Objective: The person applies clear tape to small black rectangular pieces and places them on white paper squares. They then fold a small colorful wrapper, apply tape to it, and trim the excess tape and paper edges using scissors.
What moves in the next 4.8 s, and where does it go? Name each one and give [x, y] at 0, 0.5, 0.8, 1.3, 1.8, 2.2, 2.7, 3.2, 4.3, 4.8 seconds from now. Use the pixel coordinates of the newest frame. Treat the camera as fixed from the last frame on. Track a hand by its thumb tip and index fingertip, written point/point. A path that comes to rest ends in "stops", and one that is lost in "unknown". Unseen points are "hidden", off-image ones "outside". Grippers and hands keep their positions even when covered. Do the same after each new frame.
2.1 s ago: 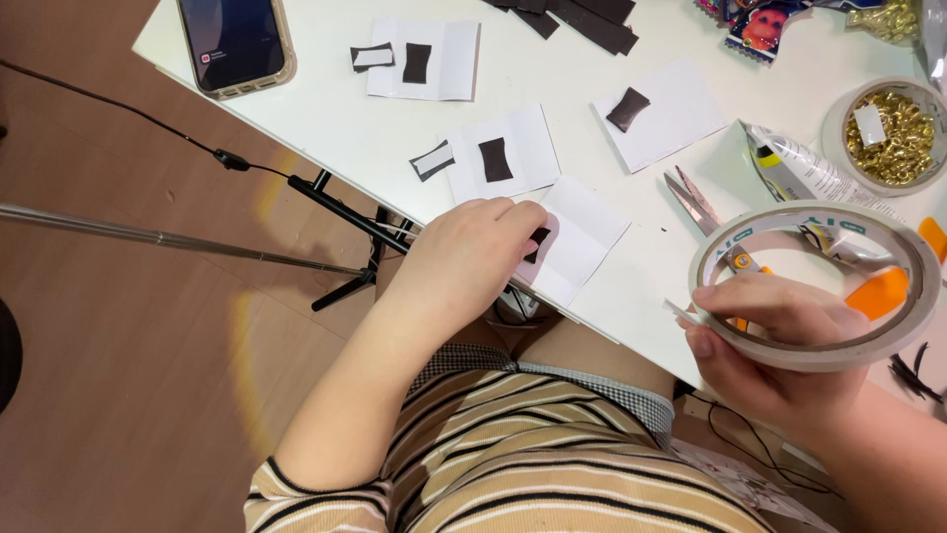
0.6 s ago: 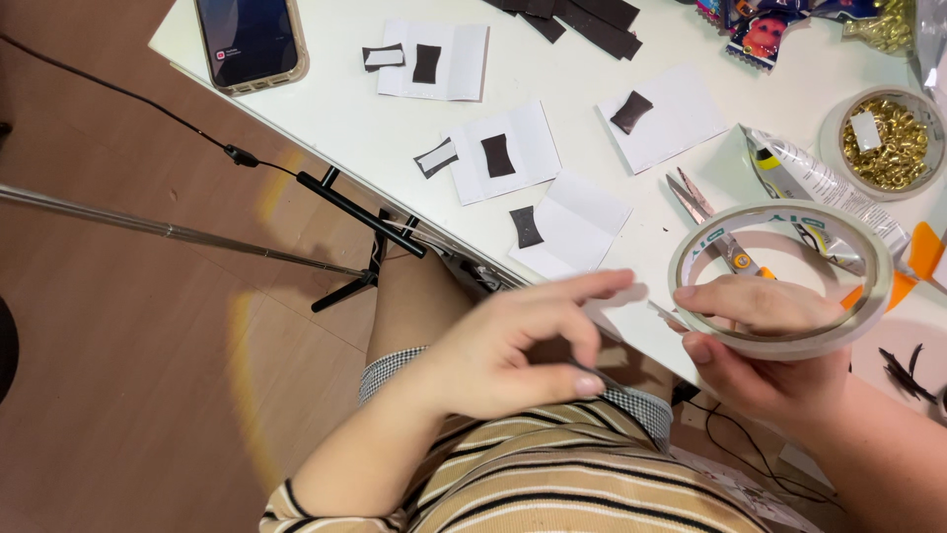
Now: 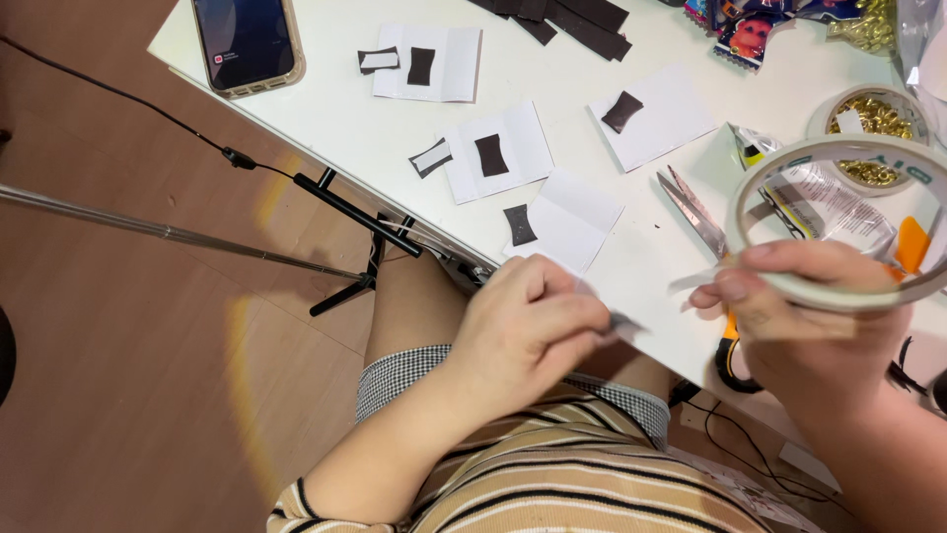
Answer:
roll of tape: [843, 222] [816, 222] [802, 225] [796, 225] [803, 249] [798, 237] [767, 241] [793, 284] [777, 226] [765, 191]
small black piece: [621, 323] [629, 280] [645, 280] [649, 287] [652, 285] [644, 299] [634, 306] [626, 306] [571, 284] [553, 261]
white paper square: [567, 225] [567, 225] [567, 225] [567, 225] [567, 225] [567, 225] [567, 225] [567, 225] [570, 223] [573, 244]
left hand: [606, 334]/[606, 325] [597, 299]/[605, 280] [632, 300]/[631, 274] [621, 300]/[636, 280] [640, 312]/[635, 290] [636, 317]/[639, 293] [650, 315]/[650, 310] [651, 315]/[653, 313] [561, 284]/[550, 282] [548, 262]/[539, 255]
right hand: [718, 285]/[748, 260] [709, 282]/[738, 267] [689, 288]/[710, 272] [685, 291]/[707, 275] [679, 298]/[694, 287] [682, 296]/[701, 274] [691, 314]/[695, 280] [680, 341]/[675, 316] [668, 280]/[657, 233] [649, 229]/[634, 215]

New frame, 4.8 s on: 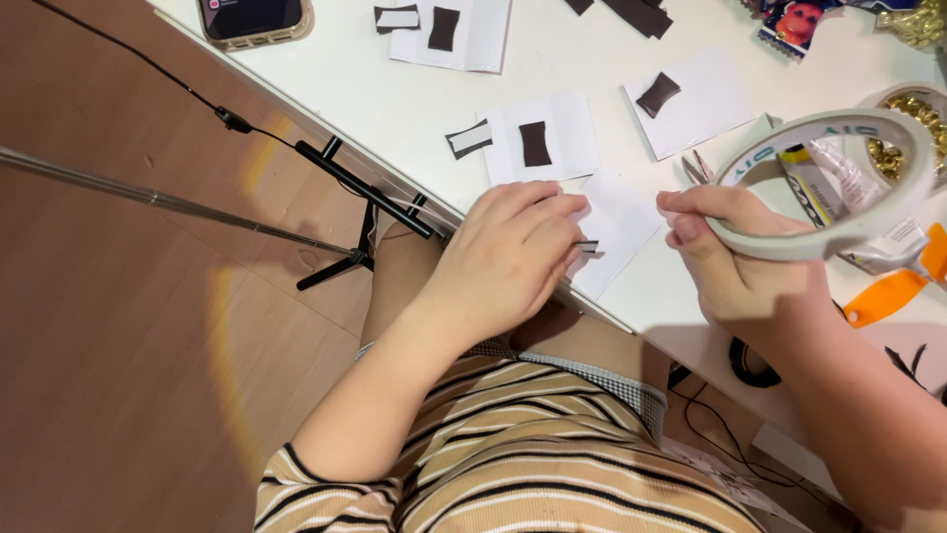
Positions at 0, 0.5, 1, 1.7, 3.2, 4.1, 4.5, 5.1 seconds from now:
roll of tape: [821, 184] [734, 124] [701, 146] [795, 150] [831, 215] [826, 234] [817, 232] [810, 257]
small black piece: [584, 247] [574, 255] [579, 240] [554, 243] [589, 249] stops
small black piece: [552, 206] [552, 206] [552, 206] [552, 206] [565, 196] [635, 257] [650, 275] [652, 279]
white paper square: [610, 230] [591, 225] [594, 236] [612, 231] stops
left hand: [580, 248]/[570, 239] [569, 247]/[551, 250] [565, 233]/[548, 243] [560, 258]/[563, 229] [523, 216]/[560, 179] [622, 272]/[644, 235] [625, 288]/[660, 253] [623, 296]/[660, 258]
right hand: [689, 218]/[671, 202] [607, 227]/[637, 182] [629, 213]/[645, 213] [777, 193]/[742, 220] [693, 288]/[721, 269] [687, 306]/[708, 286] [682, 290]/[697, 280] [672, 297]/[682, 291]

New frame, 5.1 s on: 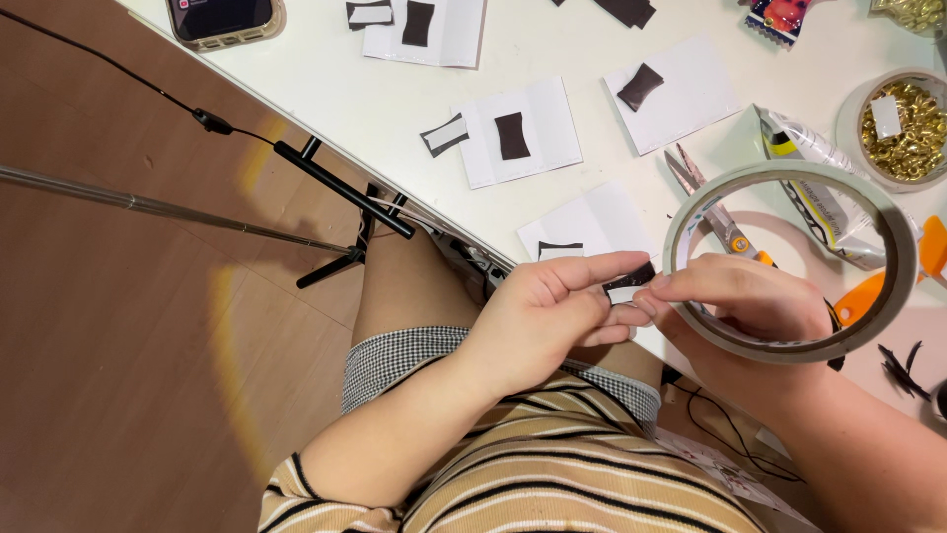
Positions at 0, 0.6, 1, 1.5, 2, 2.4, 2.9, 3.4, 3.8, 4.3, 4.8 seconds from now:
roll of tape: [790, 261] [822, 251] [766, 249] [813, 305] [881, 333] [831, 195] [826, 219] [834, 220] [765, 243] [763, 256] [811, 245]
small black piece: [629, 283] [636, 278] [620, 298] [618, 302] [647, 296] [547, 230] [499, 248] [539, 229] [577, 239] [562, 235] [562, 235]
left hand: [604, 300]/[642, 260] [630, 295]/[648, 260] [651, 320]/[651, 290] [650, 314]/[650, 312] [692, 312]/[688, 310] [540, 228]/[567, 221] [506, 245]/[515, 243] [540, 232]/[532, 230] [562, 212]/[550, 232] [563, 216]/[562, 204] [658, 286]/[646, 292]
right hand: [651, 301]/[660, 296] [667, 270]/[694, 257] [675, 306]/[669, 273] [670, 332]/[673, 301] [722, 355]/[740, 319] [706, 229]/[719, 202] [731, 258]/[729, 217] [796, 279]/[781, 264] [755, 293]/[732, 267] [733, 304]/[706, 272] [731, 300]/[714, 253]

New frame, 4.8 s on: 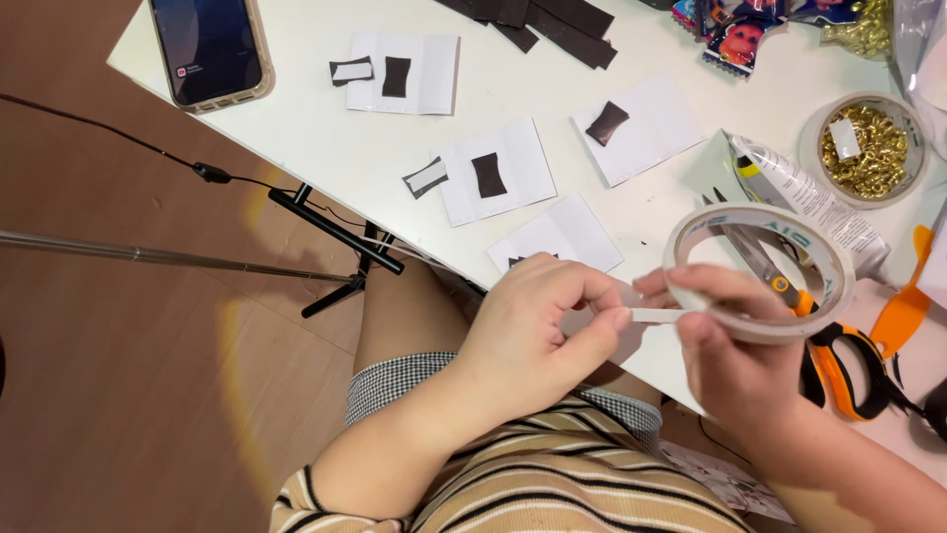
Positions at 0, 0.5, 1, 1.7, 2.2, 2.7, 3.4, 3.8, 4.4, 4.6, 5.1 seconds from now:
roll of tape: [759, 272] [800, 264] [772, 287] [772, 292] [768, 291] [769, 288] [738, 267] [746, 266] [746, 269] [742, 270] [779, 256]
small black piece: [607, 123] [607, 123] hidden hidden hidden [602, 55] [628, 281] [639, 285] [636, 297] [639, 295] [644, 294]
white paper square: [638, 129] [638, 129] [652, 130] [649, 100] [638, 103] stops
left hand: [620, 316]/[611, 322] [615, 165]/[593, 156] [577, 130]/[587, 142] [576, 108]/[589, 114] [537, 73]/[561, 78] [567, 51]/[579, 44] [610, 278]/[631, 271] [615, 282]/[648, 275] [598, 295]/[642, 289] [626, 308]/[642, 289] [627, 298]/[654, 274]
right hand: [693, 326]/[678, 280] [672, 290]/[684, 289] [649, 327]/[654, 317] [655, 332]/[654, 322] [653, 332]/[655, 319] [655, 327]/[658, 312] [679, 312]/[673, 297] [680, 296]/[679, 283] [676, 297]/[675, 282] [673, 295]/[673, 283] [668, 290]/[678, 284]

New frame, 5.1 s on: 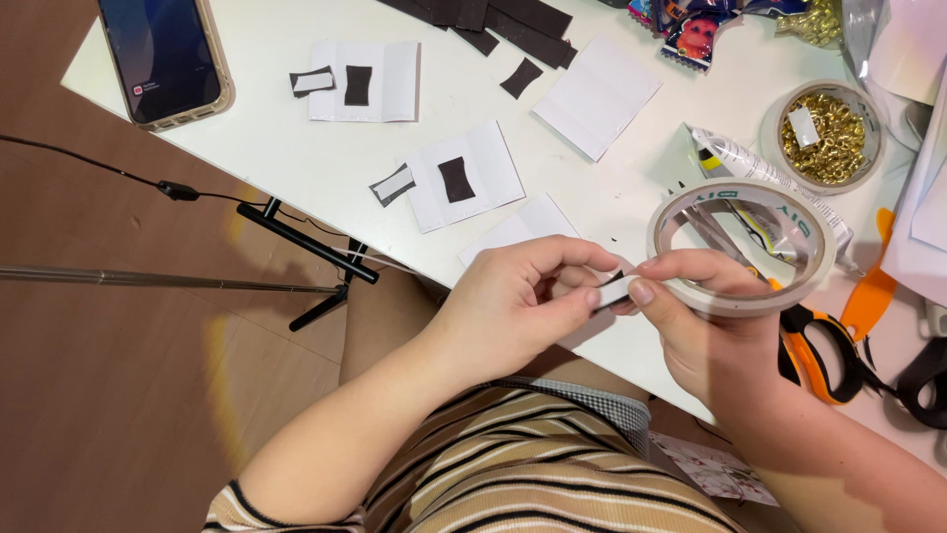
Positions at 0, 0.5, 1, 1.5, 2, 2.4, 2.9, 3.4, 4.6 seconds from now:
roll of tape: [741, 246] [745, 285] [735, 327] [727, 298] [738, 289] [717, 278] [778, 246] [787, 256] [736, 238]
small black piece: [611, 290] [615, 318] [514, 200] [579, 110] [554, 120] stops
small black piece: [521, 78] [521, 78] [521, 78] [521, 78] [521, 78] [521, 78] [521, 78] [560, 91] [601, 289]
left hand: [593, 296]/[618, 270] [621, 316]/[629, 314] [506, 198]/[522, 189] [551, 105]/[569, 109] [615, 289]/[642, 324] [605, 285]/[587, 314] [550, 118]/[513, 143] [534, 107]/[532, 104] [593, 316]/[610, 283]
right hand: [637, 285]/[646, 279] [641, 325]/[649, 318] [668, 380]/[640, 326] [651, 336]/[628, 292] [677, 331]/[674, 271] [649, 323]/[638, 269] [636, 282]/[667, 278] [646, 294]/[684, 274] [639, 303]/[667, 275]

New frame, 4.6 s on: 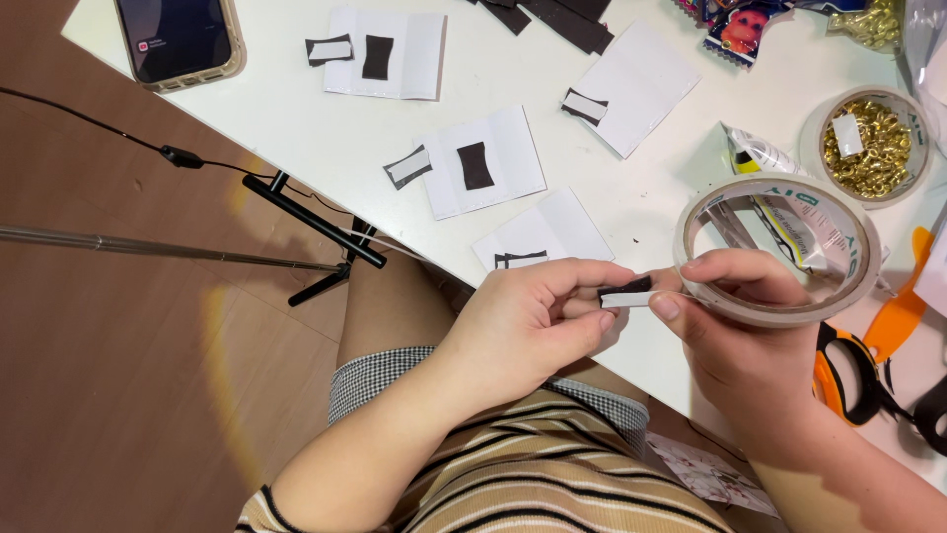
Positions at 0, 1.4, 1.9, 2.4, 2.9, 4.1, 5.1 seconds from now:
roll of tape: [777, 249] [799, 271] [790, 285] [921, 404] outside [827, 138] [827, 138]
small black piece: [626, 292] [629, 304] [618, 321] [659, 348] [396, 247] [578, 189] hidden
left hand: [615, 320]/[635, 285] [640, 317]/[650, 301] [639, 333]/[632, 331] [658, 335]/[665, 345] [396, 257]/[404, 239] [452, 311]/[472, 294] [398, 182]/[387, 158]
right hand: [663, 309]/[697, 282] [662, 319]/[699, 291] [644, 334]/[670, 314] [716, 371]/[646, 395] [890, 204]/[876, 195] [609, 180]/[606, 178] [550, 112]/[546, 112]

